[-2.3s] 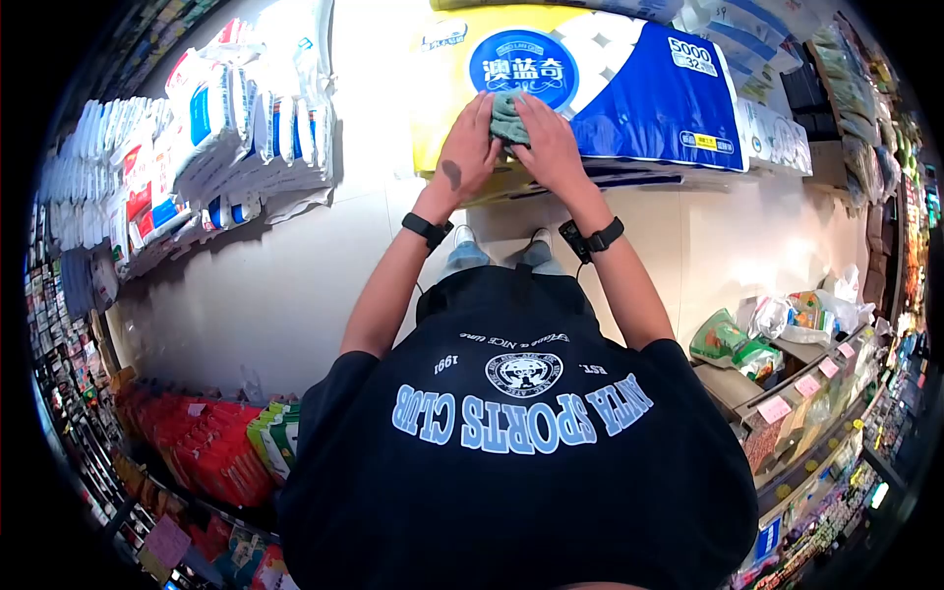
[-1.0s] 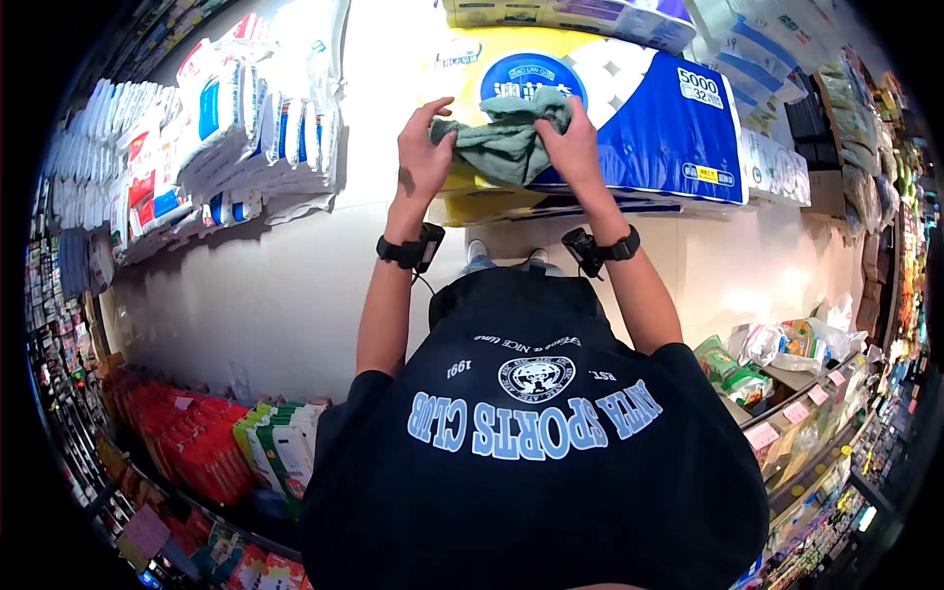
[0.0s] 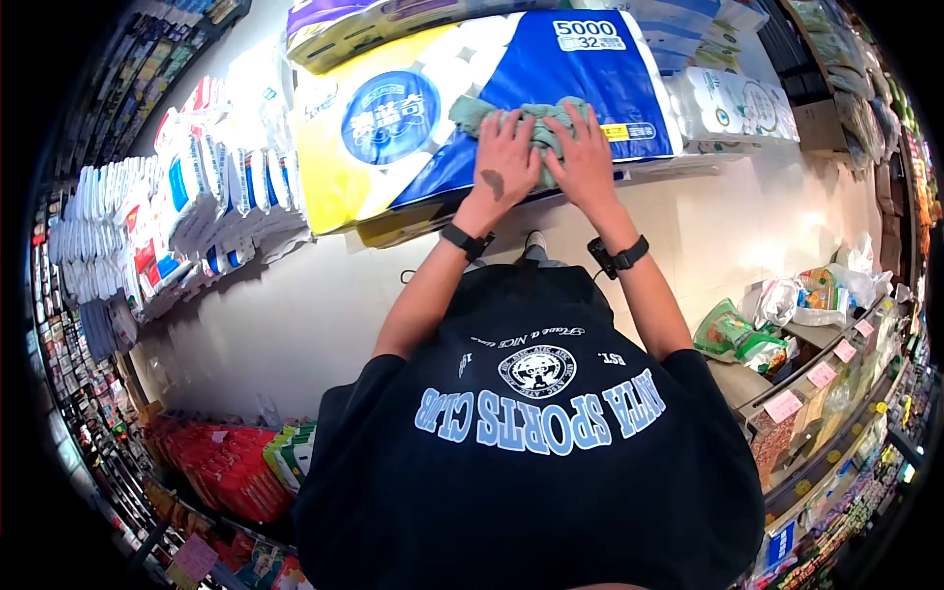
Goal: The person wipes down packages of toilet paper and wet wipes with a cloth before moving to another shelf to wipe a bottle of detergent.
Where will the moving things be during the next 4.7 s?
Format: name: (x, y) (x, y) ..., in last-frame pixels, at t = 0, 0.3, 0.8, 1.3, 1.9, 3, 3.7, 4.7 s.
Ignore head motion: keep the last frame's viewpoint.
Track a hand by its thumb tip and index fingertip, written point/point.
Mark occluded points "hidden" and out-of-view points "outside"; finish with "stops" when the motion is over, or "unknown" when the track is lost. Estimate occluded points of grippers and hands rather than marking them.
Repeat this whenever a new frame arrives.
green cleaning cloth: (527, 127) (583, 125) (413, 149) (335, 157) (338, 166) (332, 154) (339, 152) (335, 168)
left hand: (535, 147)/(531, 118) (591, 158)/(589, 122) (422, 191)/(413, 163) (349, 185)/(339, 163) (347, 205)/(341, 180) (320, 183)/(325, 165) (311, 174)/(321, 160) (306, 177)/(315, 171)
right hand: (548, 150)/(548, 119) (604, 145)/(601, 117) (430, 174)/(423, 147) (352, 171)/(340, 150) (351, 192)/(345, 172) (334, 183)/(334, 167) (324, 175)/(332, 167) (323, 192)/(330, 182)

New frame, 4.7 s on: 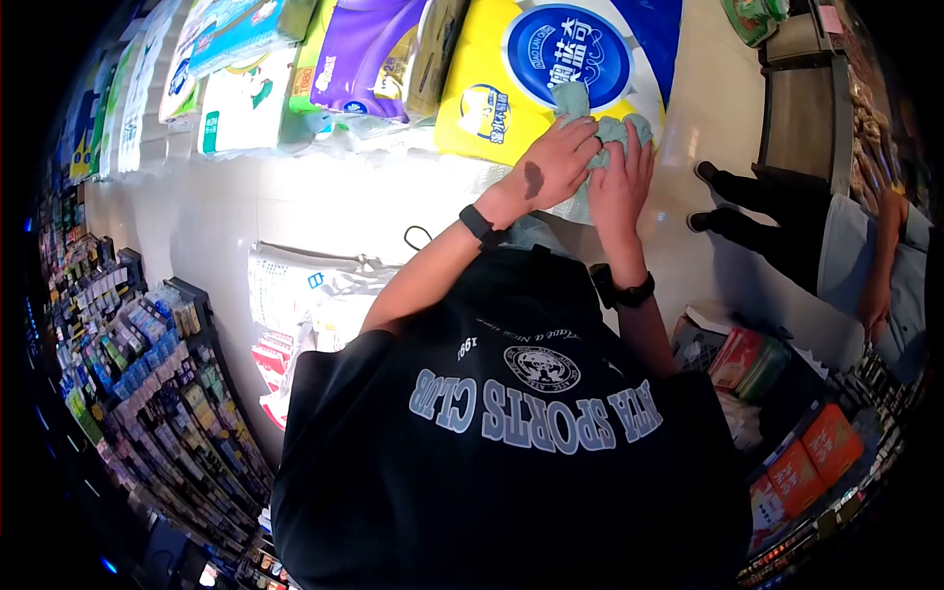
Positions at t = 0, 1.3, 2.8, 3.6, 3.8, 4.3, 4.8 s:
green cleaning cloth: (602, 128) (346, 40) (204, 111) (259, 90) (245, 93) (202, 106) (230, 109)
left hand: (586, 167)/(598, 146) (338, 80)/(339, 45) (204, 140)/(202, 121) (255, 129)/(259, 105) (240, 130)/(244, 109) (199, 135)/(197, 120) (223, 145)/(228, 128)
right hand: (603, 166)/(606, 147) (351, 79)/(353, 47) (208, 134)/(198, 116) (260, 124)/(256, 100) (244, 120)/(243, 100) (206, 131)/(204, 114) (228, 140)/(225, 119)

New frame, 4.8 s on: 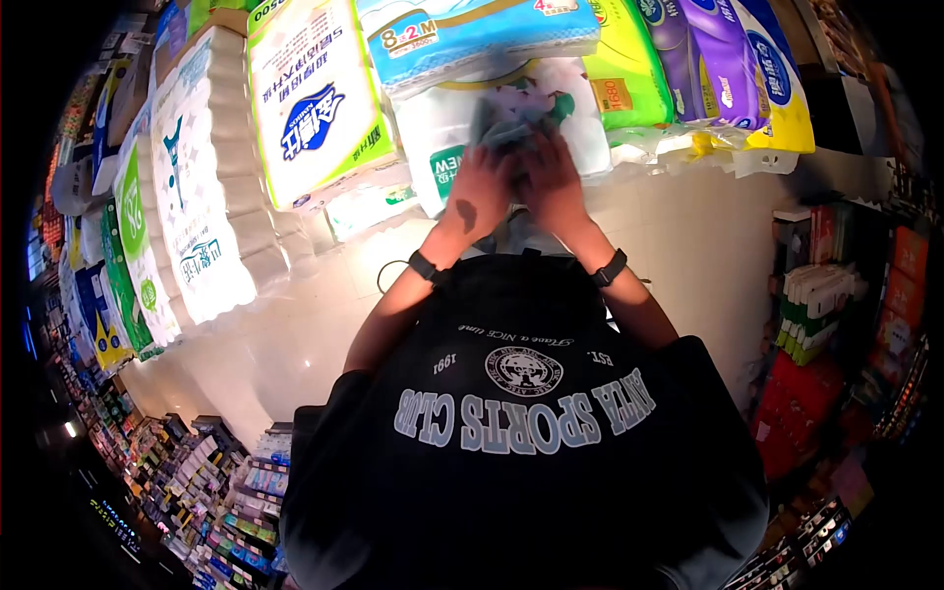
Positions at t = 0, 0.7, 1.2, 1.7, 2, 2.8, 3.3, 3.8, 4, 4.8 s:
green cleaning cloth: (512, 133) (461, 138) (406, 180) (272, 168) (296, 139) (315, 117) (293, 160) (290, 174) (288, 186) (189, 303)
left hand: (509, 186)/(519, 159) (469, 187)/(469, 158) (402, 221)/(406, 198) (280, 201)/(266, 173) (305, 174)/(294, 141) (330, 152)/(317, 118) (307, 200)/(291, 170) (303, 213)/(290, 185) (295, 226)/(286, 200) (205, 321)/(188, 308)
right hand: (520, 177)/(517, 146) (479, 179)/(466, 147) (429, 216)/(407, 189) (291, 201)/(271, 179) (313, 175)/(299, 151) (334, 150)/(319, 126) (312, 193)/(291, 169) (318, 199)/(299, 184) (318, 212)/(300, 197) (211, 323)/(194, 313)

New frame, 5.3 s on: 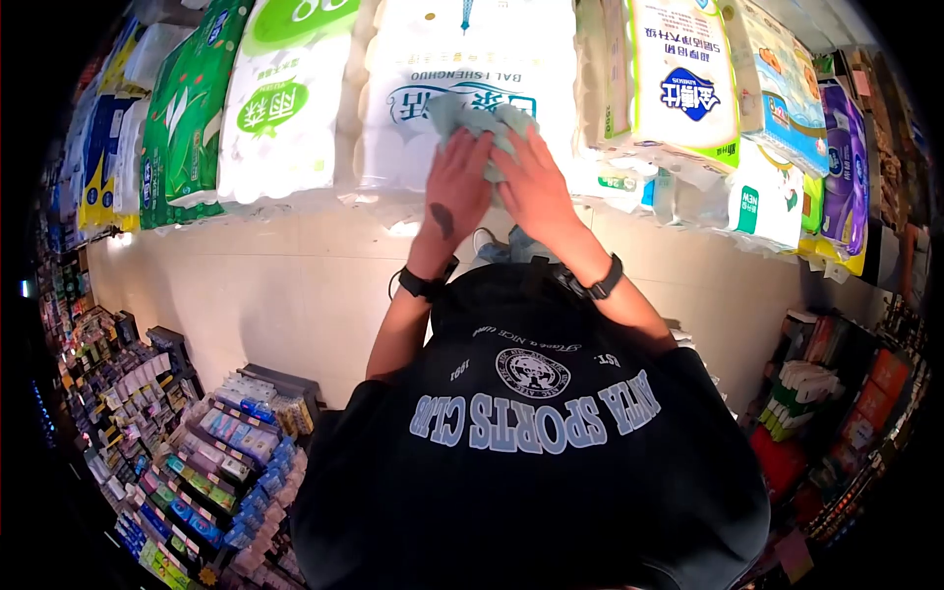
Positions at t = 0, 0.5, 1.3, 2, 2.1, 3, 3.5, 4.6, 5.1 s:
green cleaning cloth: (484, 124) (523, 103) (457, 95) (462, 128) (478, 104) (464, 106) (461, 95) (476, 142) (490, 105)
left hand: (480, 179)/(486, 134) (519, 151)/(528, 105) (454, 143)/(462, 102) (459, 187)/(464, 137) (479, 161)/(480, 113) (464, 161)/(467, 113) (465, 146)/(464, 99) (473, 202)/(478, 152) (496, 154)/(495, 104)
right hand: (505, 186)/(491, 150) (539, 155)/(530, 121) (471, 147)/(463, 105) (479, 188)/(467, 146) (492, 160)/(484, 119) (485, 157)/(472, 120) (481, 144)/(468, 108) (498, 202)/(481, 164) (512, 155)/(498, 118)

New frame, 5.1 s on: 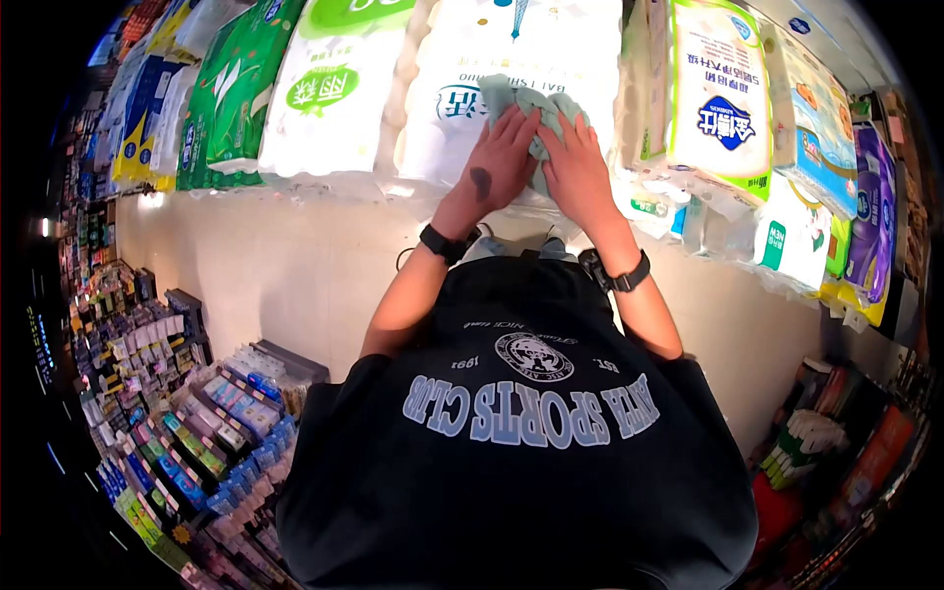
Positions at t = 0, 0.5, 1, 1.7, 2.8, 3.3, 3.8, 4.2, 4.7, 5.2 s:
green cleaning cloth: (533, 112) (505, 131) (427, 145) (312, 129) (333, 115) (275, 127) (315, 95) (303, 128) (297, 109) (309, 96)
left hand: (533, 160)/(537, 111) (506, 185)/(509, 136) (415, 195)/(419, 152) (309, 172)/(310, 135) (330, 159)/(331, 120) (281, 167)/(275, 131) (313, 137)/(314, 101) (302, 173)/(301, 133) (302, 151)/(299, 112) (317, 139)/(312, 99)
right hand: (549, 163)/(539, 125) (522, 185)/(511, 143) (440, 196)/(427, 159) (329, 178)/(319, 144) (342, 162)/(334, 128) (281, 170)/(275, 140) (321, 141)/(319, 107) (312, 177)/(306, 140) (309, 153)/(302, 121) (318, 137)/(312, 106)

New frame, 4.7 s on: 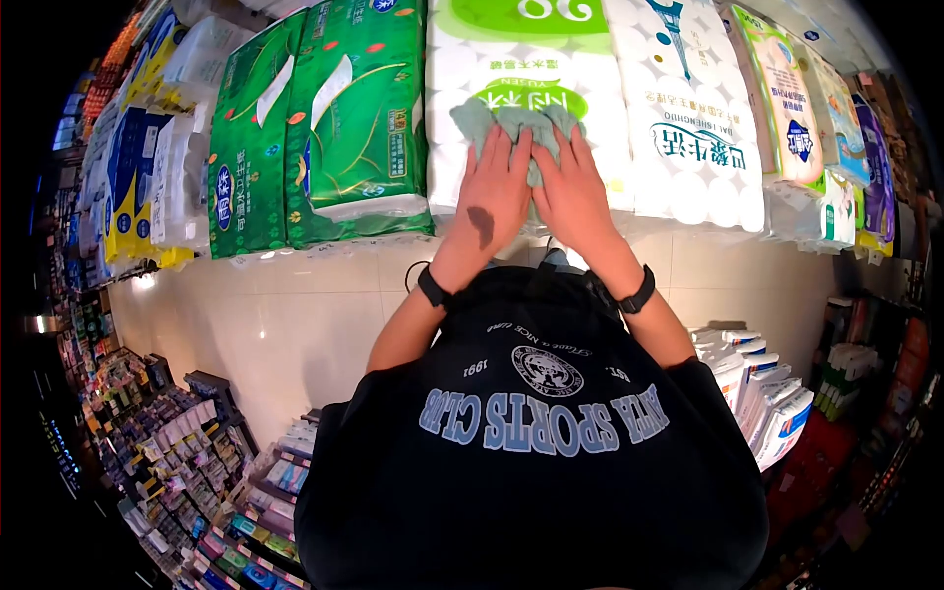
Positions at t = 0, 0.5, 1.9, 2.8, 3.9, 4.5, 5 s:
green cleaning cloth: (516, 128) (533, 114) (387, 158) (353, 150) (315, 150) (342, 163) (342, 158)
left hand: (524, 184)/(525, 132) (540, 169)/(540, 117) (381, 230)/(381, 179) (358, 204)/(350, 156) (319, 194)/(310, 150) (353, 218)/(342, 165) (355, 216)/(343, 160)
right hand: (537, 186)/(533, 144) (549, 167)/(547, 128) (419, 218)/(399, 174) (382, 200)/(366, 157) (340, 190)/(319, 158) (378, 206)/(348, 171) (374, 200)/(346, 169)

